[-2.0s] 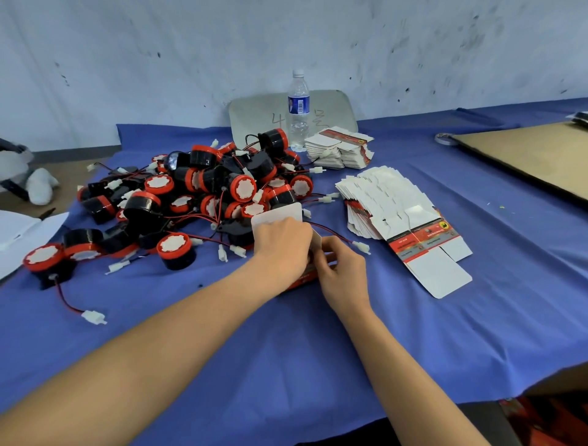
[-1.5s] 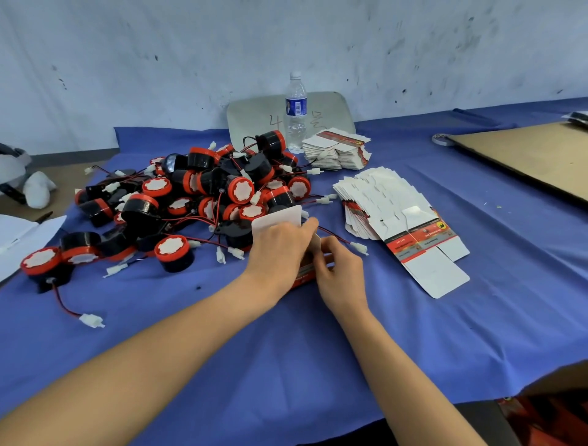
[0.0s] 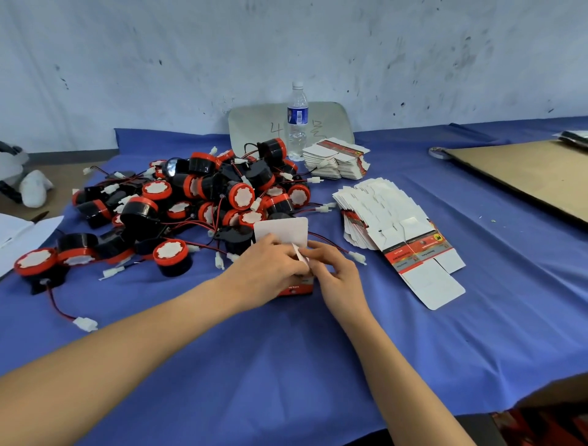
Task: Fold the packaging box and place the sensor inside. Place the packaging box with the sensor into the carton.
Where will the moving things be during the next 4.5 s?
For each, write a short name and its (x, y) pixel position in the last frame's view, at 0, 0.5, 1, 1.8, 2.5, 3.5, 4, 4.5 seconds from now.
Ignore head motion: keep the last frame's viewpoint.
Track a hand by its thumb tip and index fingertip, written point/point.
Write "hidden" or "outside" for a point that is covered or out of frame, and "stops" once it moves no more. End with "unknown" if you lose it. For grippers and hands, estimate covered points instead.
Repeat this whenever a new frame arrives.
red and white packaging box: (290, 265) (281, 261) (285, 261) (303, 280) (298, 279) (294, 272) (314, 269) outside
left hand: (309, 272)/(312, 273) (287, 277)/(271, 245) (285, 274)/(292, 259) (311, 303)/(316, 286) (285, 276)/(279, 264) (273, 269)/(280, 266) (273, 272)/(281, 254) (274, 279)/(289, 271)
right hand: (313, 264)/(297, 254) (298, 266)/(293, 265) (295, 264)/(297, 223) (315, 251)/(295, 244) (287, 271)/(283, 261) (284, 282)/(278, 263) (314, 276)/(321, 251) outside

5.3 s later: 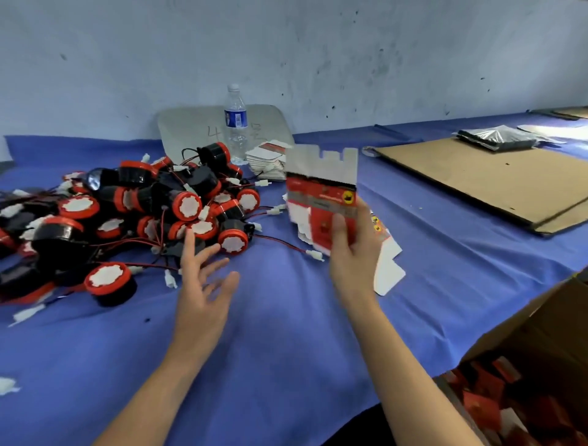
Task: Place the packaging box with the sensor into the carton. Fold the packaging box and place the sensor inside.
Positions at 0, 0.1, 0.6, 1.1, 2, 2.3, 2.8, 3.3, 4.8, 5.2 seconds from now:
red and white packaging box: (322, 198) (232, 228) (224, 243) (241, 245) (237, 261) (232, 265) (224, 269) (232, 271) (218, 279) (215, 283)
left hand: (233, 267)/(197, 226) (224, 259)/(147, 229) (232, 266)/(170, 225) (263, 289)/(228, 230) (250, 284)/(225, 243) (239, 283)/(234, 256) (228, 275)/(228, 258) (235, 272)/(232, 253) (226, 269)/(228, 253) (220, 273)/(229, 250)
right hand: (340, 214)/(338, 192) (270, 229)/(268, 204) (241, 250)/(254, 221) (217, 277)/(214, 241) (249, 239)/(247, 211) (242, 249)/(238, 224) (229, 256)/(231, 234) (240, 258)/(234, 254) (192, 316)/(216, 229) (188, 320)/(209, 233)

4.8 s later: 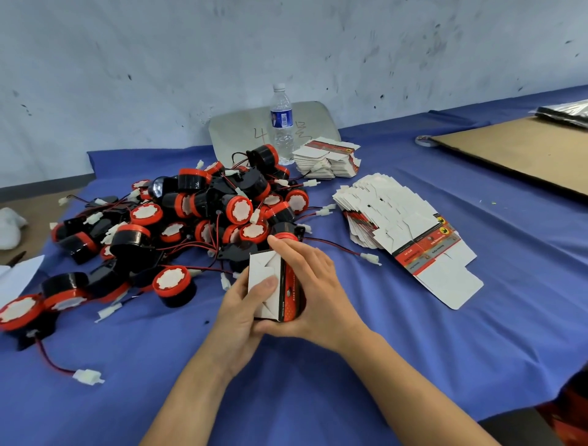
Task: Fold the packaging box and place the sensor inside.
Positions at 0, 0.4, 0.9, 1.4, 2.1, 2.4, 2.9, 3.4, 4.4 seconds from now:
red and white packaging box: (274, 286) (270, 290) (269, 287) (278, 269) (319, 268) (318, 267) (318, 267) (318, 267) (322, 274)
red and black wired sensor: (174, 286) (174, 286) (174, 286) (174, 286) (191, 283) (255, 281) (267, 277) (272, 271) (327, 260)
left hand: (282, 276)/(282, 258) (275, 280)/(283, 256) (269, 277)/(282, 258) (306, 299)/(281, 255) (211, 281)/(174, 267) (275, 287)/(236, 244) (266, 291)/(289, 263) (268, 284)/(241, 236) (318, 300)/(306, 273)
right hand: (250, 323)/(270, 235) (246, 327)/(264, 239) (247, 323)/(271, 234) (277, 280)/(288, 242) (335, 260)/(341, 217) (326, 257)/(339, 218) (320, 266)/(320, 221) (261, 293)/(288, 242) (345, 246)/(330, 239)

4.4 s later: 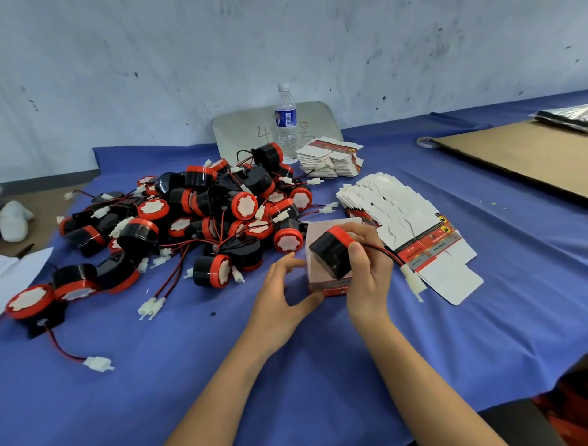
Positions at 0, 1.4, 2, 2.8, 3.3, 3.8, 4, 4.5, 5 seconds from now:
red and white packaging box: (326, 269) (300, 252) (296, 261) (289, 257) (286, 258) (289, 258) (290, 259) (294, 259) (296, 259)
red and black wired sensor: (334, 252) (295, 262) (288, 273) (286, 271) (281, 271) (283, 271) (285, 271) stops
left hand: (322, 294)/(311, 267) (296, 285)/(306, 253) (305, 281)/(300, 278) (302, 282)/(301, 273) (295, 279)/(295, 267) (295, 279)/(296, 269) (296, 280)/(298, 267) stops
right hand: (350, 241)/(335, 234) (318, 249)/(324, 248) (337, 238)/(331, 218) (299, 260)/(297, 249) (305, 265)/(307, 269) (299, 259)/(302, 264) (311, 271)/(304, 269) (311, 268)/(306, 269) (314, 248)/(317, 254)

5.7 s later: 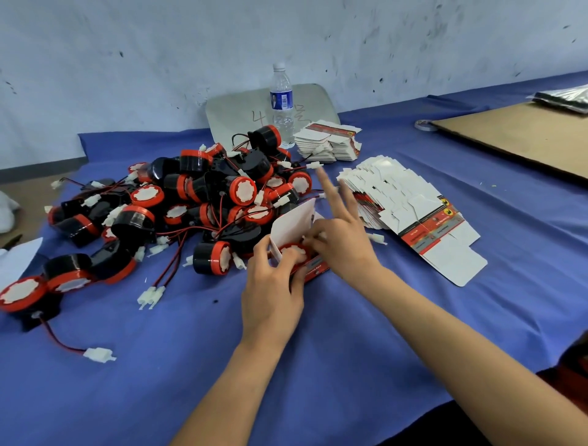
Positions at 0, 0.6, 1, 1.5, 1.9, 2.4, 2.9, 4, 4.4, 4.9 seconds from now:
red and white packaging box: (299, 245) (293, 244) (290, 245) (289, 254) stops
red and black wired sensor: (293, 256) (293, 256) (292, 255) (285, 262) (286, 267) (285, 270) hidden hidden hidden hidden
left hand: (301, 265)/(304, 251) (308, 263)/(289, 229) (298, 265)/(285, 232) (277, 254)/(283, 235) (275, 257)/(287, 255) (306, 267)/(315, 264) (295, 246)/(295, 254) (287, 267)/(295, 226) (293, 259)/(287, 244) (291, 254)/(292, 255)
right hand: (308, 234)/(314, 244) (318, 249)/(314, 255) (310, 251)/(292, 241) (313, 241)/(306, 227) (305, 236)/(299, 227) (306, 239)/(296, 237) (306, 238)/(294, 239) (297, 253)/(295, 237) (296, 256)/(293, 246) (295, 254)/(294, 246)

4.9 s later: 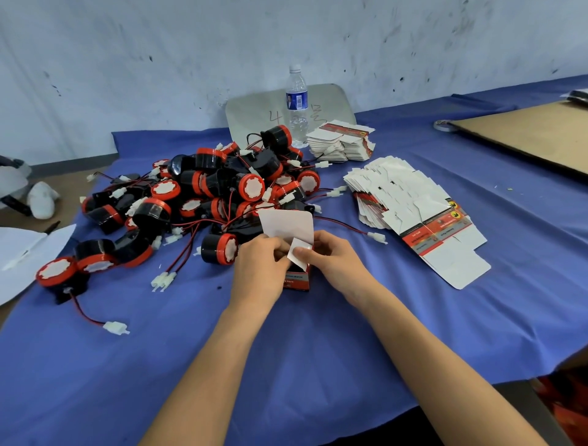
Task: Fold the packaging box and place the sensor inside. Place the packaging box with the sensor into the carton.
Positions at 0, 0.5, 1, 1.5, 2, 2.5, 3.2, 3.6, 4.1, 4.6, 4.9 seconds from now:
red and white packaging box: (290, 251) (291, 251) (290, 257) (286, 264) (287, 265) (289, 267) (287, 268) (288, 265) (344, 243) outside outside
left hand: (290, 249)/(292, 249) (288, 249)/(271, 223) (300, 271)/(296, 256) (312, 277)/(296, 270) (306, 281)/(281, 239) (302, 286)/(278, 237) (301, 288)/(286, 238) (295, 282)/(285, 243) (274, 266)/(277, 244) (275, 273)/(288, 262) (274, 273)/(289, 267)
right hand: (294, 249)/(294, 241) (293, 247)/(297, 244) (297, 250)/(288, 223) (300, 241)/(291, 231) (286, 272)/(282, 252) (305, 272)/(283, 254) (299, 273)/(285, 259) (300, 281)/(285, 264) (335, 262)/(359, 214) (478, 216)/(571, 197) (407, 234)/(420, 220)

